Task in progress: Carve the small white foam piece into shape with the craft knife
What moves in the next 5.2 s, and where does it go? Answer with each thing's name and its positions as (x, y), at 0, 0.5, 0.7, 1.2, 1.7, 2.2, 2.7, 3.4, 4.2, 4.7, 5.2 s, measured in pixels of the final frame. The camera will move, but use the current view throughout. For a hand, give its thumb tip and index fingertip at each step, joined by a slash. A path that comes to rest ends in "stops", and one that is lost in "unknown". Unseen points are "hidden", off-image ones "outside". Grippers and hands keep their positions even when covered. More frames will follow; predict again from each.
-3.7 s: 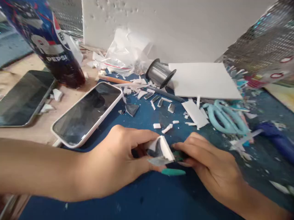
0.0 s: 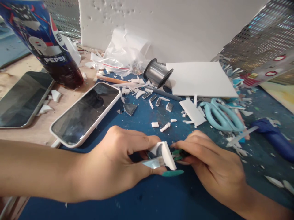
small white and gray foam piece: (164, 154) (162, 148) (162, 150) (162, 152) (162, 153) (165, 154) (162, 152) (166, 156) (164, 156) (165, 157) (166, 157)
green craft knife: (181, 155) (183, 150) (183, 150) (184, 150) (184, 151) (189, 151) (186, 149) (192, 150) (189, 149) (190, 149) (193, 148)
left hand: (161, 166)/(159, 164) (167, 162)/(159, 163) (166, 163)/(158, 160) (166, 166)/(160, 161) (167, 166)/(160, 160) (167, 169)/(161, 166) (166, 164)/(160, 161) (170, 175)/(169, 169) (165, 167)/(163, 163) (167, 168)/(165, 167) (169, 175)/(166, 166)
right hand: (184, 147)/(174, 148) (187, 145)/(179, 145) (184, 146)/(176, 146) (183, 146)/(175, 146) (182, 147)/(176, 146) (190, 146)/(180, 144) (186, 144)/(179, 143) (192, 143)/(182, 144) (190, 143)/(179, 144) (188, 144)/(179, 145) (191, 142)/(182, 145)

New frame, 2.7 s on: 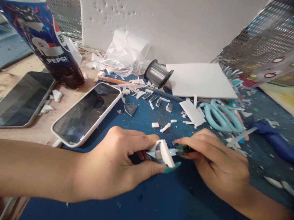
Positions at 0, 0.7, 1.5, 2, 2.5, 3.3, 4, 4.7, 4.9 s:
small white and gray foam piece: (163, 152) (167, 156) (164, 156) (166, 157) (167, 157) (159, 155) (157, 148) (158, 142) (152, 143)
green craft knife: (187, 149) (192, 150) (190, 149) (190, 149) (194, 148) (203, 141) (190, 147) (189, 143) (189, 141)
left hand: (166, 164)/(160, 161) (171, 174)/(169, 169) (166, 166)/(163, 163) (167, 168)/(165, 167) (170, 175)/(167, 166) (169, 170)/(159, 171) (161, 157)/(168, 143) (155, 148)/(166, 135) (159, 149)/(166, 129)
right hand: (186, 145)/(179, 143) (192, 143)/(182, 144) (190, 144)/(179, 144) (188, 144)/(180, 145) (191, 143)/(182, 145) (191, 138)/(188, 139) (194, 145)/(183, 149) (195, 143)/(185, 146) (191, 141)/(182, 145)

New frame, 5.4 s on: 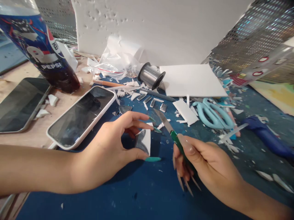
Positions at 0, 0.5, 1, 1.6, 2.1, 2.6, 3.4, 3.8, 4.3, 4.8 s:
small white and gray foam piece: (144, 141) (148, 146) (153, 148) (148, 138) (145, 135) (145, 135) (145, 136) (147, 137) (151, 138) (149, 134)
green craft knife: (178, 142) (177, 143) (178, 140) (193, 139) (171, 149) (169, 148) (168, 149) (169, 150) (177, 144) (173, 146)
left hand: (144, 151)/(147, 122) (157, 163)/(155, 136) (165, 177)/(168, 133) (163, 161)/(163, 128) (160, 153)/(153, 135) (161, 153)/(149, 142) (159, 154)/(150, 144) (160, 155)/(159, 136) (161, 152)/(172, 144) (155, 146)/(158, 146)
right hand: (180, 142)/(176, 162) (165, 154)/(154, 145) (166, 156)/(157, 155) (191, 143)/(175, 130) (184, 147)/(170, 136) (181, 147)/(168, 135) (179, 148)/(163, 136) (180, 148)/(165, 141) (185, 144)/(178, 152) (182, 154)/(185, 175)

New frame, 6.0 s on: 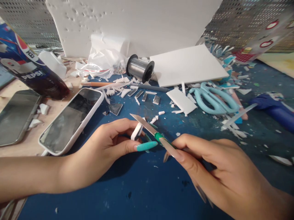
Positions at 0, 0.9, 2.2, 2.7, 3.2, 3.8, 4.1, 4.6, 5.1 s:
small white and gray foam piece: (137, 131) (137, 135) (142, 139) (142, 140) (139, 141) (146, 133) (147, 148) (149, 156) (155, 153)
green craft knife: (163, 141) hidden (158, 150) (156, 151) (163, 147) (177, 135) (166, 137) (167, 139) (174, 133)
left hand: (146, 143)/(151, 135) (143, 143)/(151, 145) (146, 153)/(150, 157) (150, 156)/(146, 165) (149, 150)/(152, 148) (144, 141)/(149, 133) (147, 148)/(148, 135) (142, 128)/(139, 144) (152, 161)/(168, 139)

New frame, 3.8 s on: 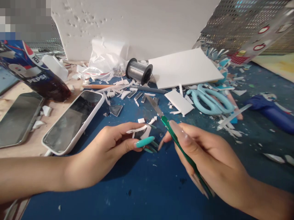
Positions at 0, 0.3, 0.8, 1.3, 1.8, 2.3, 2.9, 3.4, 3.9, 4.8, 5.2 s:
small white and gray foam piece: (145, 133) (146, 147) (148, 155) (154, 151) (149, 151) (145, 143) (142, 136) (142, 149) (136, 143) (136, 130) (136, 123)
green craft knife: (174, 134) (164, 136) (164, 138) (171, 132) (160, 135) (166, 143) (169, 145) (169, 147) (174, 143) (179, 139) (188, 119)
left hand: (143, 140)/(148, 133) (147, 147)/(147, 135) (141, 128)/(138, 144) (151, 158)/(166, 138) (150, 158)/(156, 143) (144, 146)/(153, 137) (132, 136)/(151, 122) (135, 143)/(151, 138) (129, 142)/(149, 122) (130, 140)/(149, 110) (137, 124)/(148, 121)
right hand: (172, 131)/(170, 148) (153, 139)/(162, 150) (152, 141)/(160, 154) (155, 135)/(159, 141) (146, 138)/(145, 136) (154, 126)/(147, 128) (160, 129)/(147, 131) (159, 130)/(148, 131) (163, 124)/(155, 127) (169, 117)/(165, 122) (176, 110)/(171, 116)

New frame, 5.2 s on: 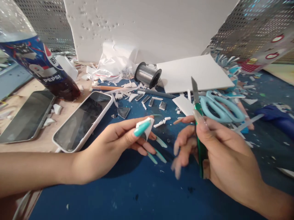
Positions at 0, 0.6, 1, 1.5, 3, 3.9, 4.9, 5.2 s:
small white and gray foam piece: (146, 128) (146, 133) (146, 135) (146, 137) (147, 142) (149, 143) (150, 145) (152, 149)
green craft knife: (200, 127) (175, 143) (172, 141) (171, 142) (172, 146) (169, 151) (170, 156) (166, 159)
left hand: (148, 129)/(158, 127) (155, 143)/(160, 138) (149, 144)/(149, 146) (150, 143)/(152, 152) (151, 147)/(158, 150) (150, 149)/(158, 154) (150, 152)/(155, 161) (152, 154)/(154, 163)
right hand: (187, 118)/(180, 122) (177, 142)/(173, 166) (171, 141)/(179, 167) (168, 144)/(184, 170) (169, 148)/(186, 175) (168, 153)/(188, 186) (170, 157)/(191, 189) (168, 160)/(189, 192)

